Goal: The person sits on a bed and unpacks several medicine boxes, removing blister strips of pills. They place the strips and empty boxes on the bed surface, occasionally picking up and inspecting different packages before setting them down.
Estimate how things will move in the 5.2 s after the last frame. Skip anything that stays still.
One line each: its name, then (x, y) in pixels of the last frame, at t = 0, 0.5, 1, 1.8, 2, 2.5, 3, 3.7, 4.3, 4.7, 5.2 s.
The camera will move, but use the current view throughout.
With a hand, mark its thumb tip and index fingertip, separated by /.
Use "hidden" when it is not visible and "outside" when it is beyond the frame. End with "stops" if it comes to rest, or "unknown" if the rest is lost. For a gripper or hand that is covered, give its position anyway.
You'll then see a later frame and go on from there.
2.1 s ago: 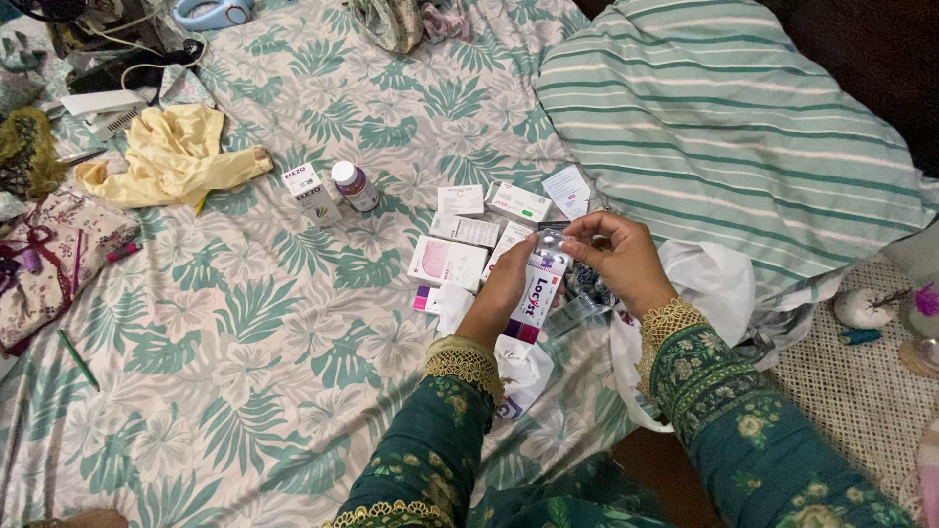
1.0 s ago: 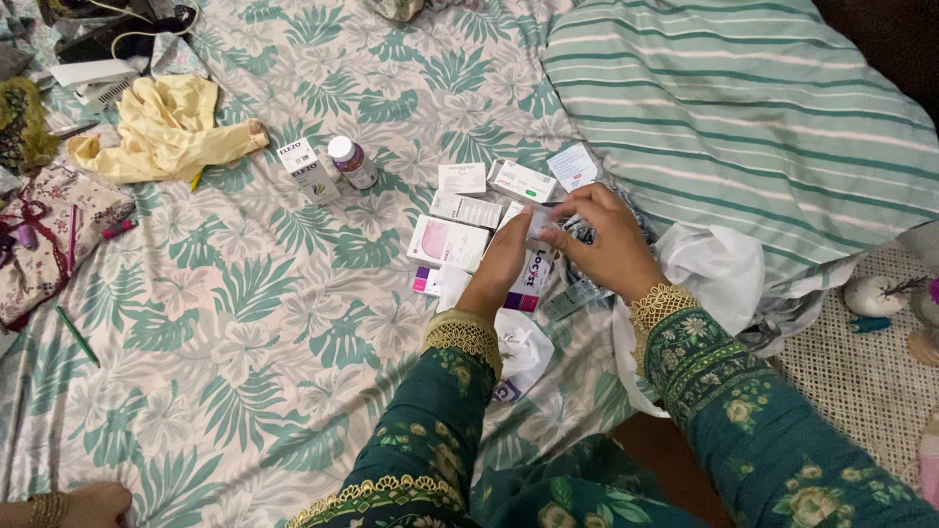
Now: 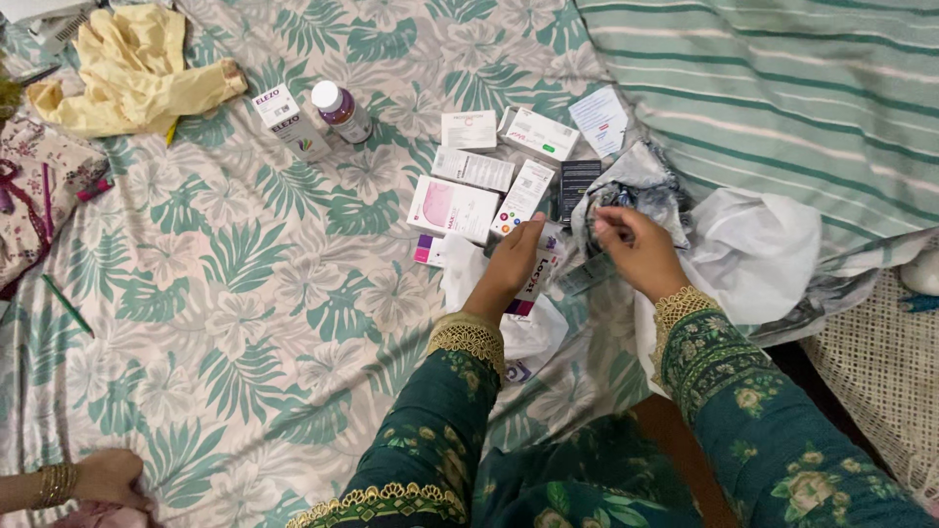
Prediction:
white and purple Locyst box: (537, 276) (526, 272) (532, 279) (558, 300) (561, 300) (554, 268) (549, 261) (567, 269) (573, 251) stops
silver blister strip: (585, 277) (585, 277) (584, 289) (587, 282) (591, 290) (609, 210) (602, 212) (608, 247) (590, 213) hidden hidden
left hand: (536, 221)/(546, 229) (525, 221)/(536, 222) (534, 219)/(541, 227) (569, 245)/(570, 256) (568, 247)/(571, 252) (550, 205)/(568, 231) (541, 199)/(559, 212) (576, 201)/(593, 213) (556, 178)/(592, 206) (553, 174)/(593, 202) (551, 180)/(588, 193)
right hand: (596, 228)/(597, 215) (599, 264)/(613, 238) (619, 280)/(615, 256) (596, 318)/(591, 285) (600, 306)/(594, 293) (632, 219)/(625, 194) (631, 198)/(617, 179) (611, 229)/(597, 223) (593, 225)/(599, 205) (595, 223)/(594, 201) (594, 208)/(591, 192)

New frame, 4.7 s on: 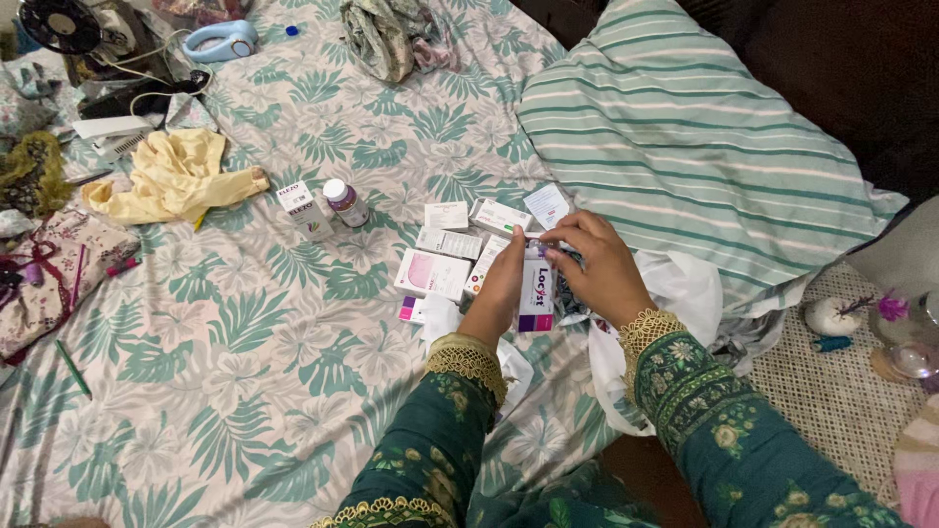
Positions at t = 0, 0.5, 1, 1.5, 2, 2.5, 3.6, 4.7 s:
white and purple Locyst box: (537, 287) (534, 285) (527, 284) (532, 290) (540, 299) (549, 294) (555, 267) (534, 256)
left hand: (516, 227)/(550, 251) (515, 233)/(546, 244) (508, 231)/(537, 245) (519, 236)/(544, 247) (521, 246)/(550, 258) (531, 238)/(562, 253) (566, 297)/(536, 246) (551, 275)/(505, 214)
right hand: (549, 258)/(547, 241) (548, 247)/(544, 235) (541, 257)/(537, 244) (534, 263)/(549, 255) (553, 264)/(566, 254) (563, 268)/(571, 254) (576, 233)/(574, 225) (558, 242)/(539, 236)

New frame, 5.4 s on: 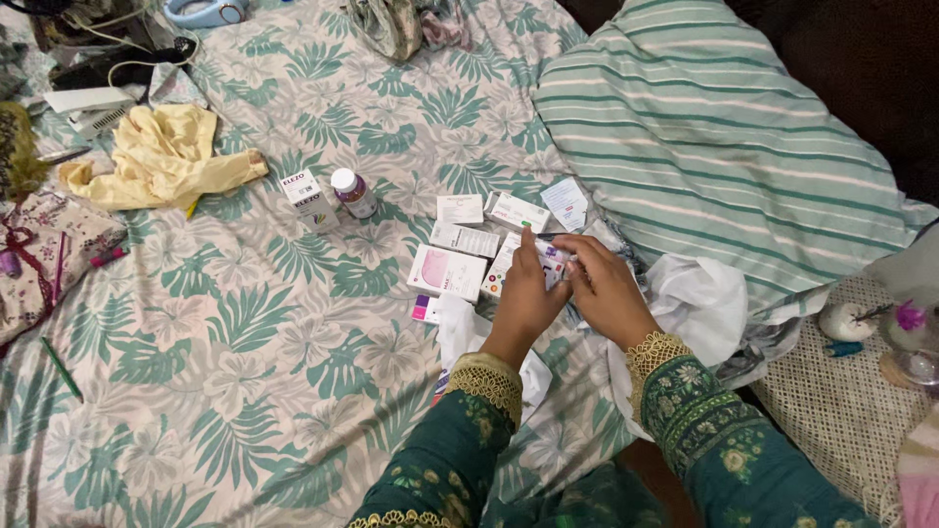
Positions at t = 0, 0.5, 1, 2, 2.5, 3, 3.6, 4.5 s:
white and purple Locyst box: (550, 264) (523, 241) (488, 208) (465, 202) (416, 197) (370, 215) (357, 234) (343, 238)
left hand: (568, 279)/(521, 227) (536, 251)/(491, 197) (491, 213)/(451, 161) (466, 207)/(421, 157) (404, 204)/(369, 164) (325, 212)/(318, 185) (321, 244)/(312, 212) (370, 240)/(360, 207)
right hand: (571, 265)/(558, 244) (525, 230)/(523, 195) (479, 187)/(482, 158) (465, 168)/(452, 160) (408, 178)/(410, 165) (379, 197)/(382, 192) (363, 217)/(369, 216) (387, 236)/(388, 202)

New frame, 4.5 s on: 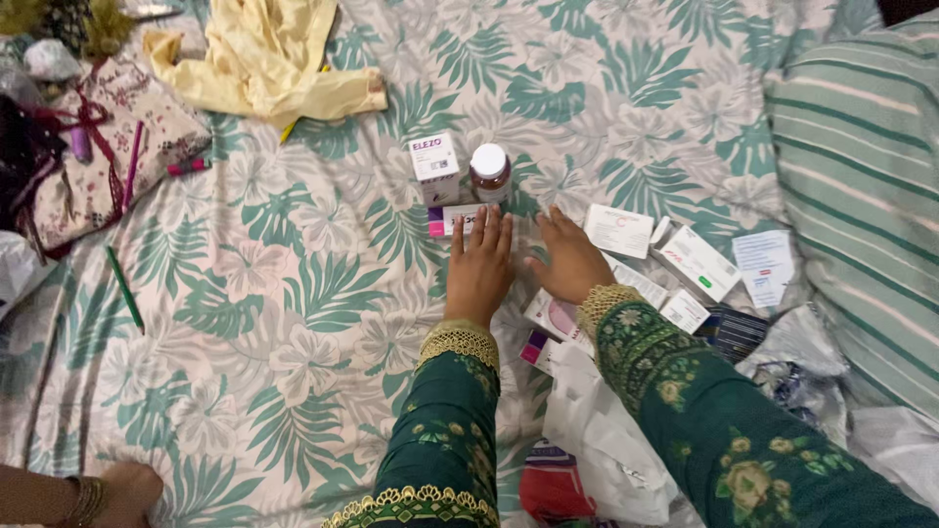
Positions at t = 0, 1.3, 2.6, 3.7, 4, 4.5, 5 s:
white medicine box with green mark: (697, 261) (675, 254) (887, 443) (790, 417) (870, 487) (935, 522) (897, 500)
left hand: (505, 255)/(506, 212) (646, 274)/(656, 227) outside/(885, 456) (833, 473)/(806, 404) outside outside outside
right hand: (529, 262)/(542, 213) (676, 278)/(702, 237) (840, 486)/outside (861, 473)/(847, 446) (822, 464)/(806, 434) (853, 477)/(820, 443) (899, 483)/(847, 438)

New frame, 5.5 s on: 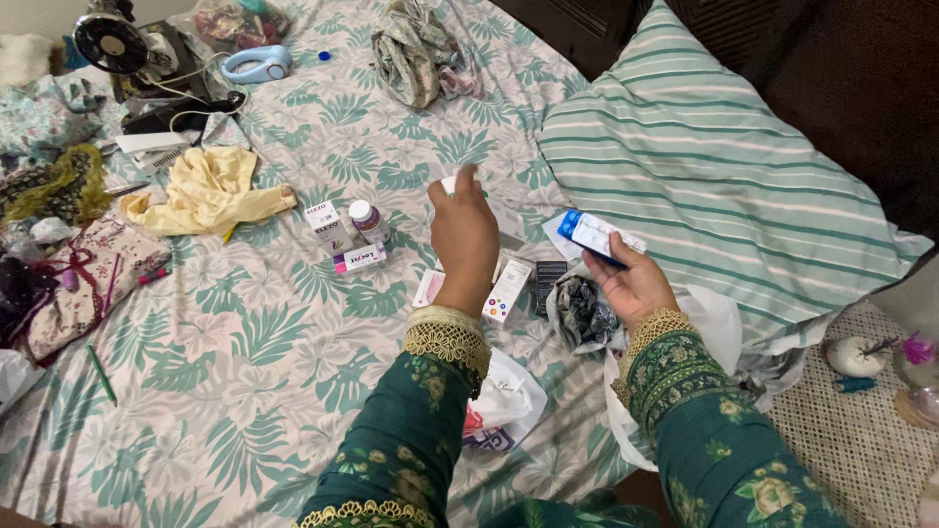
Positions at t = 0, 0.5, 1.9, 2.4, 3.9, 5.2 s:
white medicine box with green mark: (484, 217) (542, 260) (580, 260) (579, 256) (567, 269) (508, 278)
blue blister strips: (599, 239) (583, 221) (585, 235) (610, 228) (573, 233) (547, 288)
left hand: (476, 183)/(472, 166) (524, 223)/(525, 238) (576, 234)/(576, 234) (593, 232)/(594, 230) (572, 256)/(565, 242) (531, 285)/(517, 272)
right hand: (619, 234)/(607, 233) (611, 214)/(599, 217) (679, 227)/(673, 226) (628, 233)/(638, 210) (600, 234)/(603, 221) (560, 294)/(561, 283)

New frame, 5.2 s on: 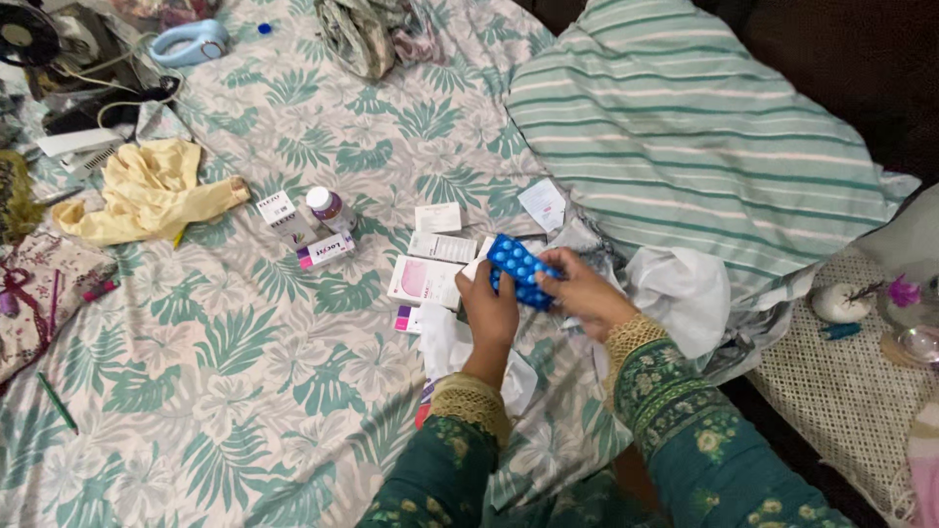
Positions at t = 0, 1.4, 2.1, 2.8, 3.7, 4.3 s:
white medicine box with green mark: (481, 264) (522, 277) (506, 285) (538, 238) (560, 225) (525, 200)
blue blister strips: (522, 271) (543, 356) stops
grey and blue patterned cloth: (587, 257) (587, 257) (597, 241) (580, 226) (599, 204) (596, 203)
left hand: (506, 270)/(490, 256) (535, 310)/(517, 259) (531, 309)/(491, 262) (537, 224)/(529, 218) (558, 221)/(568, 210) (513, 189)/(548, 184)
right hand: (537, 277)/(537, 264) (513, 297)/(521, 259) (555, 283)/(577, 269) (570, 204)/(577, 177) (571, 214)/(569, 185) (538, 223)/(526, 190)

